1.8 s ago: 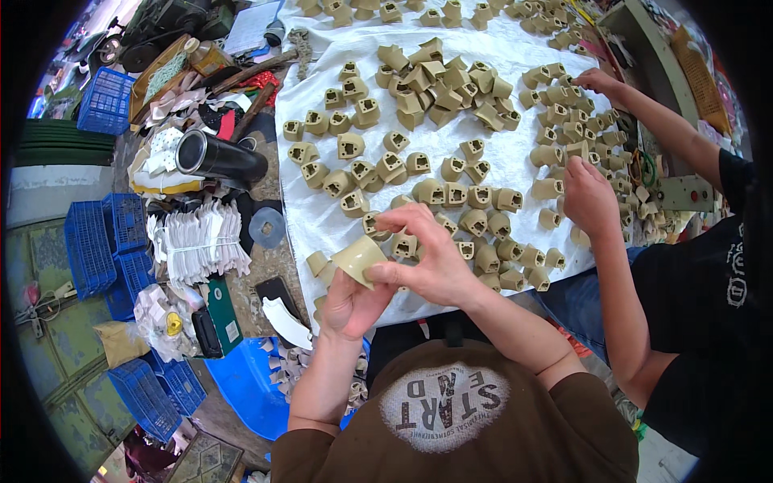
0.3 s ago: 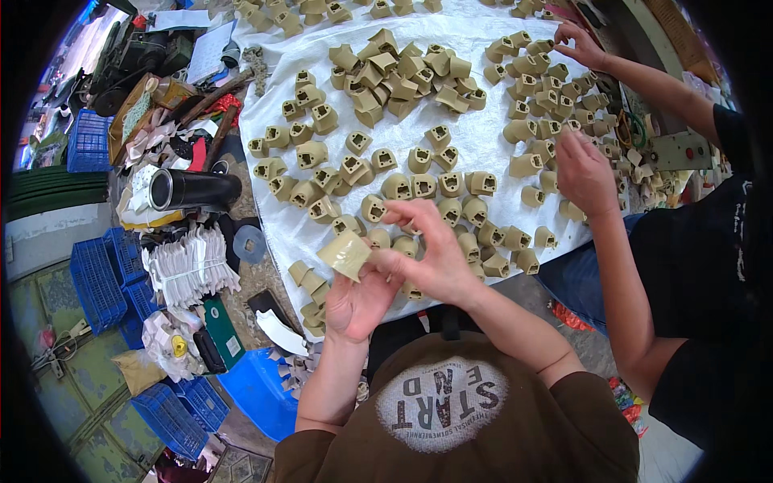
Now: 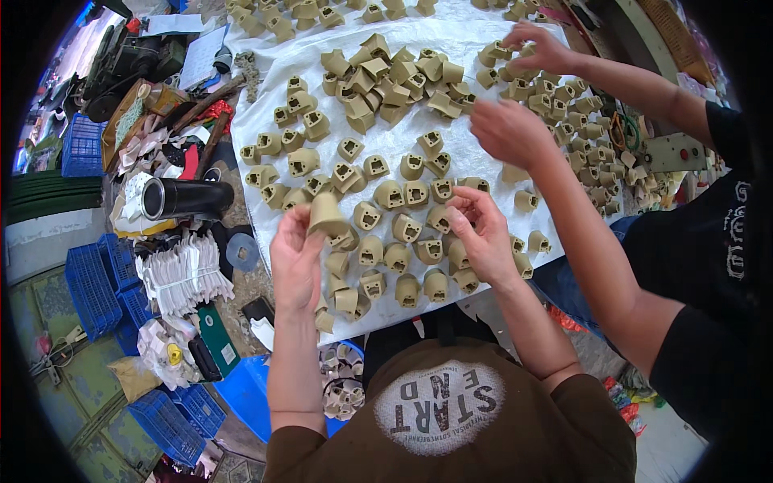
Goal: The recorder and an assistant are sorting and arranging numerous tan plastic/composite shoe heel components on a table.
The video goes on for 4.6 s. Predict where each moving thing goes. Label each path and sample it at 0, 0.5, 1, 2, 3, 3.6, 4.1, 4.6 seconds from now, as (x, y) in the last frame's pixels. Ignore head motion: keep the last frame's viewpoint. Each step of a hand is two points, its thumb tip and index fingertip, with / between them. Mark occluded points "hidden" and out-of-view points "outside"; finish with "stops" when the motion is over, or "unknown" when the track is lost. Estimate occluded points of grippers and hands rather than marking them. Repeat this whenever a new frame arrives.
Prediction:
tan plastic shoe heel: (327, 215) (339, 178) (349, 150) (349, 150) (349, 150) (349, 150) hidden hidden
tan plastic shoe heel: hidden hidden hidden hidden (333, 107) (327, 122) (328, 129) (346, 142)
left hand: (316, 229)/(311, 205) (370, 161)/(372, 148) (372, 184)/(375, 169) (343, 107)/(348, 101) (324, 117)/(316, 112) (313, 133)/(306, 127) (317, 139)/(314, 133) (343, 147)/(338, 139)
right hand: (445, 218)/(449, 192) (443, 196)/(447, 176) (415, 130)/(413, 110) (429, 165)/(433, 150) (393, 129)/(395, 128) (391, 147)/(392, 137) (365, 134)/(368, 116) (433, 141)/(435, 113)

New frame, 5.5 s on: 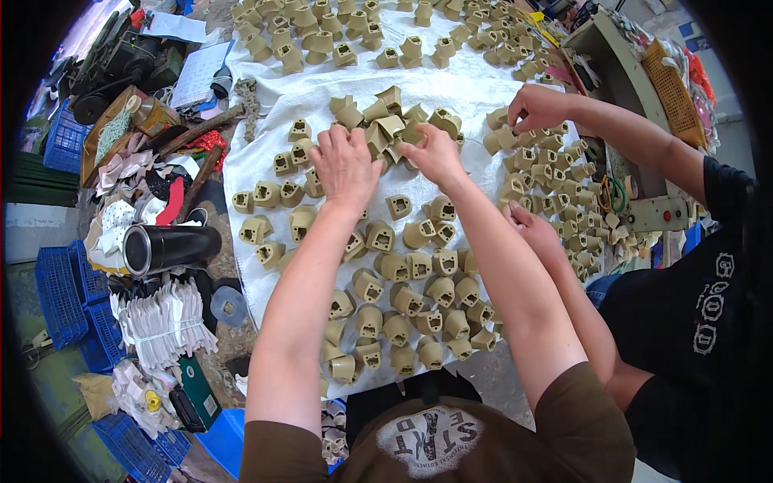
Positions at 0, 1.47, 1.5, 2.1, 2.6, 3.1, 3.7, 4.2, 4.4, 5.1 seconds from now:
tan plastic shoe heel: hidden (385, 132) (385, 132) (392, 128) (410, 171) (418, 233) stops
tan plastic shoe heel: hidden hidden hidden hidden hidden hidden (415, 135) (418, 134) (425, 120) (412, 183)
left hand: (374, 163)/(359, 138) (345, 163)/(346, 160) (346, 163)/(347, 160) (347, 154)/(348, 152) (355, 187)/(355, 180) (357, 182)/(354, 180) (379, 163)/(380, 154) (398, 149)/(399, 147) (393, 148)/(398, 143) (329, 175)/(324, 165)
right hand: (397, 150)/(413, 134) (396, 135)/(405, 128) (394, 132)/(404, 125) (408, 124)/(414, 122) (415, 190)/(423, 163) (431, 252)/(432, 224) (444, 213)/(449, 196) (419, 138)/(434, 139) (434, 122)/(440, 133) (420, 203)/(434, 177)

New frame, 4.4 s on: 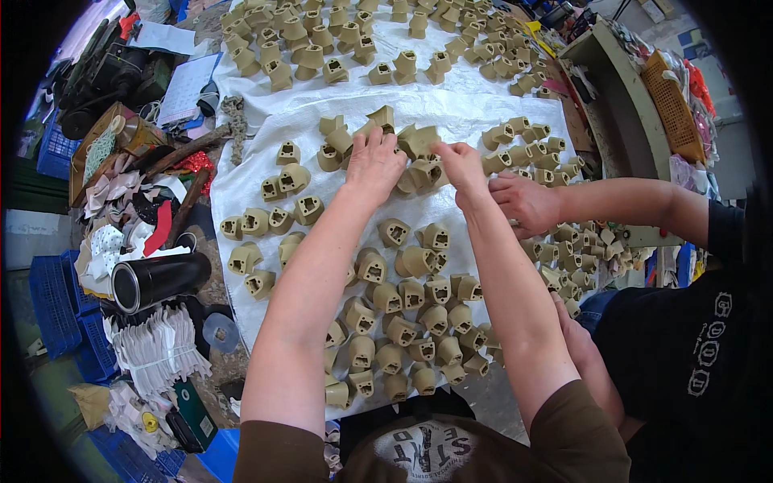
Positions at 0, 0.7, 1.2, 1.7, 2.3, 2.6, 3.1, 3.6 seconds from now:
tan plastic shoe heel: (420, 141) (406, 214) (376, 265) stops
tan plastic shoe heel: hidden (332, 194) (293, 250) hidden hidden hidden hidden hidden
tan plastic shoe heel: hidden hidden hidden (414, 179) (426, 163) (456, 204) (445, 289) (444, 290)
tan plastic shoe heel: hidden hidden hidden hidden hidden (327, 124) (357, 324) (358, 321)
left hand: (387, 170)/(392, 165) (319, 205)/(314, 196) (330, 286)/(330, 277) (327, 260)/(329, 244) (345, 147)/(333, 126) (330, 135)/(310, 125) (353, 343)/(340, 314) (362, 334)/(346, 297)
right hand: (430, 144)/(436, 153) (414, 234)/(429, 208) (392, 286)/(393, 268) (425, 221)/(433, 200) (429, 165)/(436, 163) (463, 212)/(470, 208) (455, 304)/(459, 296) (440, 239)/(443, 223)

